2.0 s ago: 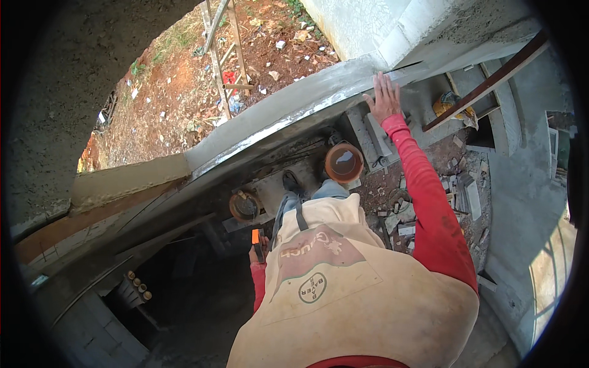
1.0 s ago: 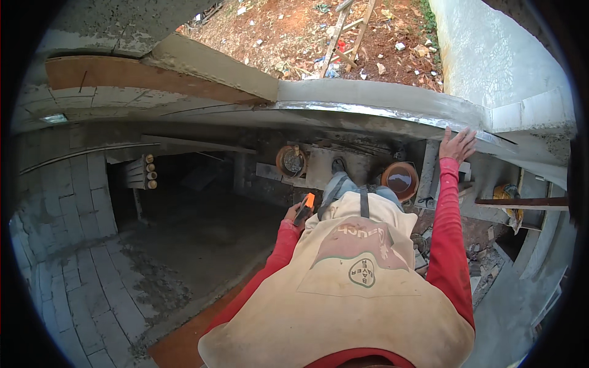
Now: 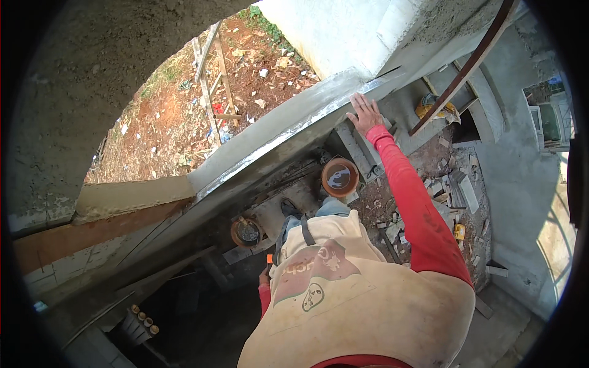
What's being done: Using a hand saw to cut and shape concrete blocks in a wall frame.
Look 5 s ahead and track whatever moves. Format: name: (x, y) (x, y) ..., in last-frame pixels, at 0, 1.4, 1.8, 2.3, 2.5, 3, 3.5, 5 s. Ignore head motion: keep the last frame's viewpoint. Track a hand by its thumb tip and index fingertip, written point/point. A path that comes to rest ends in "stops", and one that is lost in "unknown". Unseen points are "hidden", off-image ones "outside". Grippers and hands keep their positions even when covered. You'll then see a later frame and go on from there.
hand saw with orange and black handle: (271, 262) (328, 205) (373, 226) (402, 220) (397, 192) (389, 137) (396, 108) (379, 104)
left hand: (266, 266)/(270, 263) (322, 189)/(329, 197) (371, 227)/(376, 242) (394, 249)/(395, 249) (395, 234)/(400, 231) (386, 145)/(385, 134) (383, 96)/(375, 93) (377, 109)/(374, 112)
right hand: (351, 110)/(362, 93) (372, 234)/(361, 241) (384, 250)/(378, 246) (408, 278)/(398, 282) (411, 255)/(409, 254) (407, 179)/(410, 179) (412, 139)/(413, 142) (412, 146)/(406, 146)

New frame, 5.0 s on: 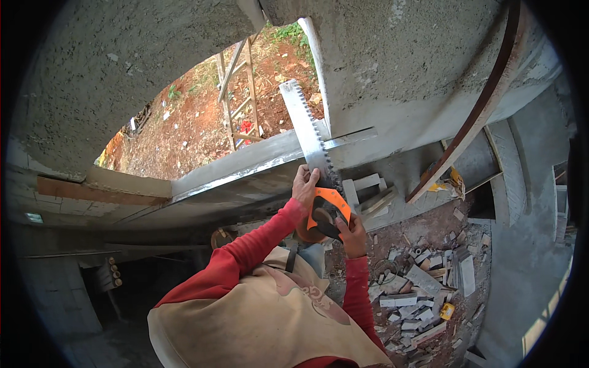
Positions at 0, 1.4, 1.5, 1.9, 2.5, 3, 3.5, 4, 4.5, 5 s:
hand saw with orange and black handle: (318, 164) (380, 89) (386, 95) (396, 88) (403, 66) (413, 71) (410, 51) (408, 44) (406, 76) (378, 14)
left hand: (317, 169)/(316, 171) (338, 64)/(333, 55) (341, 68)/(333, 59) (345, 85)/(327, 73) (347, 66)/(330, 60) (349, 67)/(329, 61) (355, 55)/(334, 54) (356, 61)/(330, 58) (342, 91)/(321, 78) (313, 96)/(293, 47)
right hand: (341, 216)/(340, 214) (362, 158)/(357, 178) (368, 166)/(361, 190) (379, 212)/(386, 192) (402, 197)/(404, 168) (394, 251)/(407, 212) (410, 224)/(423, 180) (415, 220)/(438, 167) (400, 228)/(431, 189) (356, 286)/(402, 268)

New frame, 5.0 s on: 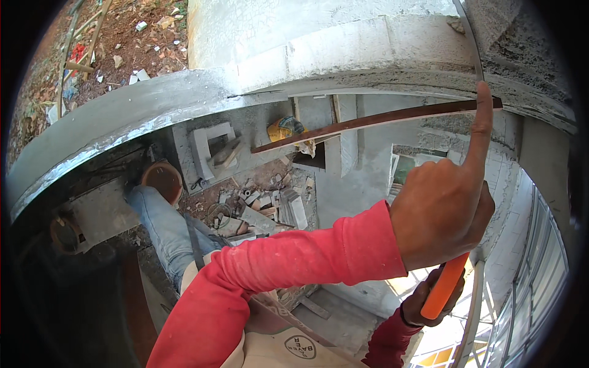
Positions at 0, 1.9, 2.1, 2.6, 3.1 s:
hand saw with orange and black handle: (480, 120) (304, 257) (282, 243) (225, 147) (221, 139)
left hand: (475, 195)/(463, 98) (400, 74)/(372, 4) (302, 105)/(286, 68) (87, 243)/(78, 248) (76, 211)/(68, 220)
right hand: (412, 283)/(455, 268) (321, 301)/(320, 298) (287, 271)/(283, 277) (224, 167)/(217, 159) (170, 178)/(164, 178)

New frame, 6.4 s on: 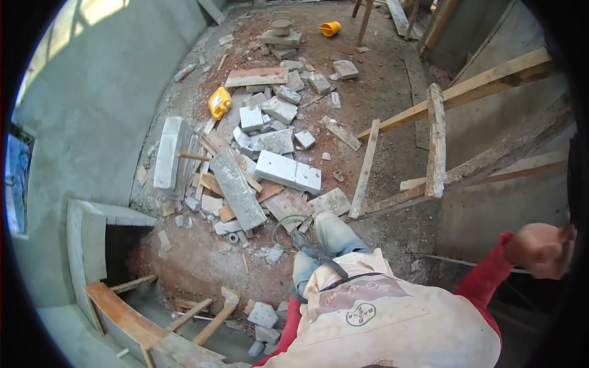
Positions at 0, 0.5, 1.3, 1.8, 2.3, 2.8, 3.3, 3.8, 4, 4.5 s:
left hand: (288, 281)/(288, 282) (285, 174)/(291, 181) (323, 82)/(324, 94) (351, 45)/(352, 51) (404, 38)/(403, 41) (434, 47)/(432, 49) (473, 75)/(472, 77) (484, 93)/(482, 96) (496, 103)/(493, 103) (519, 134)/(518, 136)
right hand: (515, 221)/(525, 203) (334, 170)/(344, 185) (366, 109)/(366, 111) (378, 113)/(375, 115) (452, 20)/(452, 20) (484, 13)/(489, 15) (512, 57)/(512, 59) (480, 118)/(478, 118) (488, 122)/(486, 121) (504, 141)/(501, 142)

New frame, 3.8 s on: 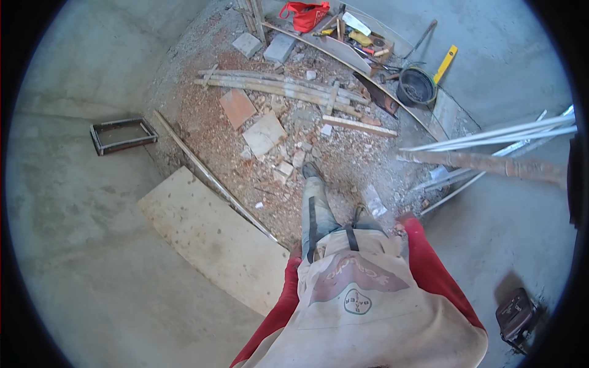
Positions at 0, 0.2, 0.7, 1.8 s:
left hand: (307, 246)/(306, 241) (268, 211)/(270, 214) (244, 119)/(246, 120) (294, 19)/(292, 14)
right hand: (395, 217)/(396, 219) (390, 204)/(389, 208) (339, 145)/(341, 149) (302, 29)/(312, 31)

